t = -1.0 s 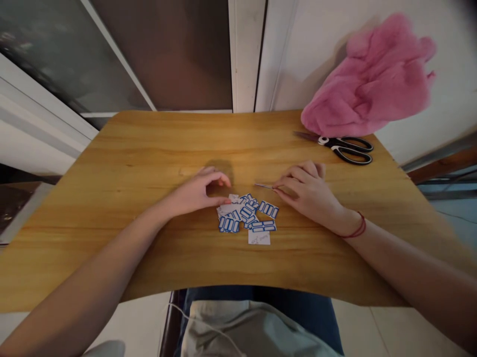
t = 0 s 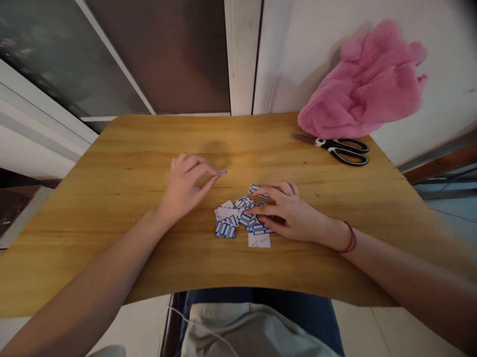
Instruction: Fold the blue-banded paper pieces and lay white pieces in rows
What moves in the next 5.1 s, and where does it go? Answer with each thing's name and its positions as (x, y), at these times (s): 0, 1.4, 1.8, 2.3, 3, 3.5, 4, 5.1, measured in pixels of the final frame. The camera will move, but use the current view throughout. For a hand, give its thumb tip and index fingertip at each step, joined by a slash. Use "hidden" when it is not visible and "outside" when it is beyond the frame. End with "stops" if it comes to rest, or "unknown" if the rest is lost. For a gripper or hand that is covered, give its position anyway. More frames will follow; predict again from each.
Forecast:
small blue-banded paper piece: (222, 173) (229, 189) stops
white-backed blue-banded paper piece: (225, 210) (222, 207) (218, 198) (246, 206) (249, 212) (250, 213) (244, 208) (217, 173)
left hand: (218, 176)/(216, 178) (225, 203)/(224, 201) (222, 188)/(219, 187) (246, 197)/(240, 192) (251, 201)/(243, 200) (251, 203)/(244, 201) (245, 199)/(242, 194) (221, 185)/(224, 181)
right hand: (261, 218)/(247, 215) (265, 220)/(254, 220) (266, 219)/(254, 219) (251, 215)/(262, 220) (257, 208)/(265, 215) (253, 215)/(270, 218) (257, 212)/(266, 217) (265, 207)/(279, 210)

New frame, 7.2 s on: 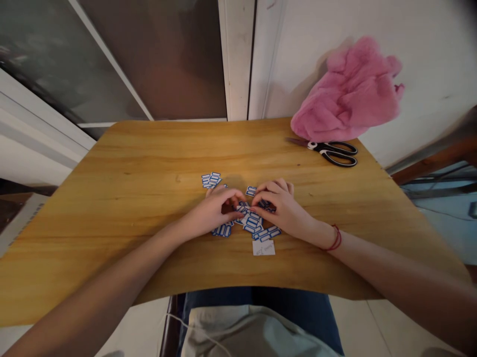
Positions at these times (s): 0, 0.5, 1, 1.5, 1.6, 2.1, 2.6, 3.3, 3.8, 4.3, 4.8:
small blue-banded paper piece: (243, 208) (231, 191) (229, 194) stops
blue-banded paper piece: (221, 230) (221, 230) (221, 230) (220, 229) (219, 226) (232, 209) stops
blue-banded paper piece: hidden hidden hidden hidden hidden (215, 226) (215, 226) (220, 217) (245, 216) (240, 213) (239, 207)
left hand: (244, 213)/(243, 205) (226, 185)/(224, 189) (229, 201)/(226, 195) (221, 234)/(219, 226) (219, 229)/(216, 225) (230, 203)/(228, 209) (223, 214)/(220, 199) (226, 226)/(220, 222) (252, 222)/(244, 223) (242, 207)/(243, 209) (236, 198)/(237, 201)
right hand: (251, 208)/(254, 208) (253, 206)/(253, 207) (250, 218)/(250, 212) (251, 218)/(251, 214) (251, 218)/(251, 215) (253, 212)/(251, 211) (257, 207)/(253, 207) (255, 209)/(253, 210) (251, 216)/(255, 219) (253, 211)/(257, 215) (255, 210)/(258, 213)

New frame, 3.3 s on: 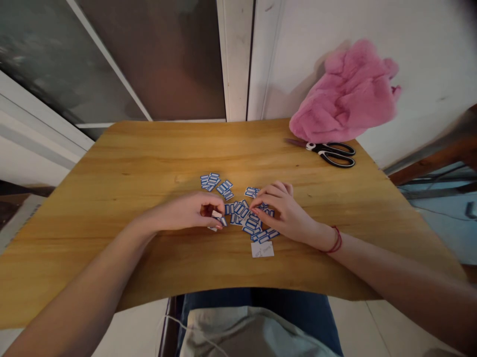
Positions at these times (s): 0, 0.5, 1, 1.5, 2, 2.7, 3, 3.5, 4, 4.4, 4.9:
blue-banded paper piece: (218, 218) (244, 217) (239, 213) (238, 208) (215, 178) hidden hidden hidden hidden hidden hidden
left hand: (224, 227)/(218, 223) (251, 223)/(243, 224) (241, 208)/(242, 210) (235, 199)/(236, 202) (217, 187)/(219, 184) (240, 219)/(243, 214) (237, 215)/(239, 213) (242, 223)/(246, 215) (247, 229)/(247, 222) (241, 219)/(237, 218) (220, 187)/(218, 185)
right hand: (254, 209)/(252, 210) (249, 216)/(254, 219) (252, 212)/(256, 216) (254, 211)/(257, 214) (260, 199)/(263, 205) (252, 225)/(254, 215) (253, 227)/(257, 222) (254, 226)/(256, 218) (256, 222)/(260, 218) (256, 222)/(261, 219) (263, 203)/(266, 206)

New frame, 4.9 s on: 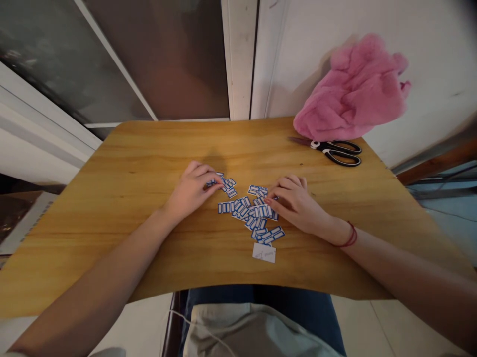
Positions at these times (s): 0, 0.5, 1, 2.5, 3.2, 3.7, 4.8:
white paper piece with handwriting: (264, 253) (264, 253) (259, 261) (270, 266) stops
white-backed blue-banded paper piece: (214, 180) (214, 180) (214, 180) (213, 179) (219, 180) (226, 181) hidden
left hand: (223, 185)/(221, 184) (251, 239)/(249, 226) (257, 251)/(255, 257) (245, 216)/(252, 187) (240, 206)/(244, 188) (242, 210)/(247, 186) (237, 196)/(237, 171)
right hand: (266, 201)/(269, 204) (268, 245)/(272, 229) (273, 185)/(280, 194) (268, 193)/(266, 164) (268, 199)/(258, 190) (258, 207)/(250, 181) (266, 190)/(263, 170)

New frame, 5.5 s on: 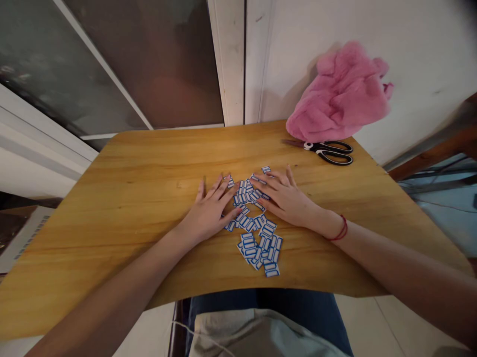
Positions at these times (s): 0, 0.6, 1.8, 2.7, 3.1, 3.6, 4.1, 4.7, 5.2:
left hand: (240, 209)/(240, 184) (242, 209)/(245, 188) (234, 204)/(241, 197) (234, 215)/(248, 203) (236, 215)/(247, 200) (235, 215)/(247, 202) (234, 214)/(245, 204) (231, 204)/(239, 193) (227, 197)/(232, 189)
right hand: (259, 200)/(250, 182) (258, 201)/(252, 183) (262, 201)/(253, 195) (274, 184)/(263, 193) (282, 179)/(271, 194) (285, 182)/(284, 197) (280, 192)/(289, 205) (264, 209)/(264, 215) (273, 182)/(265, 175)

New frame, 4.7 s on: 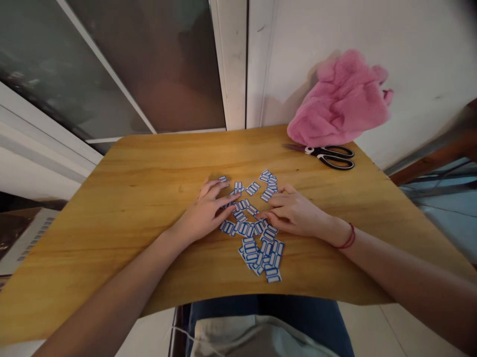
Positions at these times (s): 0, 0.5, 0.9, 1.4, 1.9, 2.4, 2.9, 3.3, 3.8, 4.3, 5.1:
blue-banded paper strip: (253, 210) (253, 210) (253, 210) (253, 210) (254, 212) (253, 217) (251, 222) (254, 211) (255, 206) (249, 215) (250, 216)
left hand: (232, 207)/(241, 197) (228, 200)/(234, 192) (234, 197)/(224, 189) (229, 198)/(224, 193) (226, 201)/(226, 199) (227, 203)/(227, 201) (222, 190)/(222, 194) (226, 203)/(224, 198) (227, 203)/(223, 201) (241, 217)/(241, 210) (245, 218)/(249, 215)
right hand: (266, 214)/(266, 219) (274, 186)/(267, 179) (272, 182)/(272, 172) (272, 186)/(270, 183) (258, 215)/(261, 207) (253, 221)/(259, 212) (254, 220)/(259, 220) (261, 211)/(263, 213) (261, 207)/(264, 208) (254, 219)/(259, 212) (256, 216)/(254, 215)

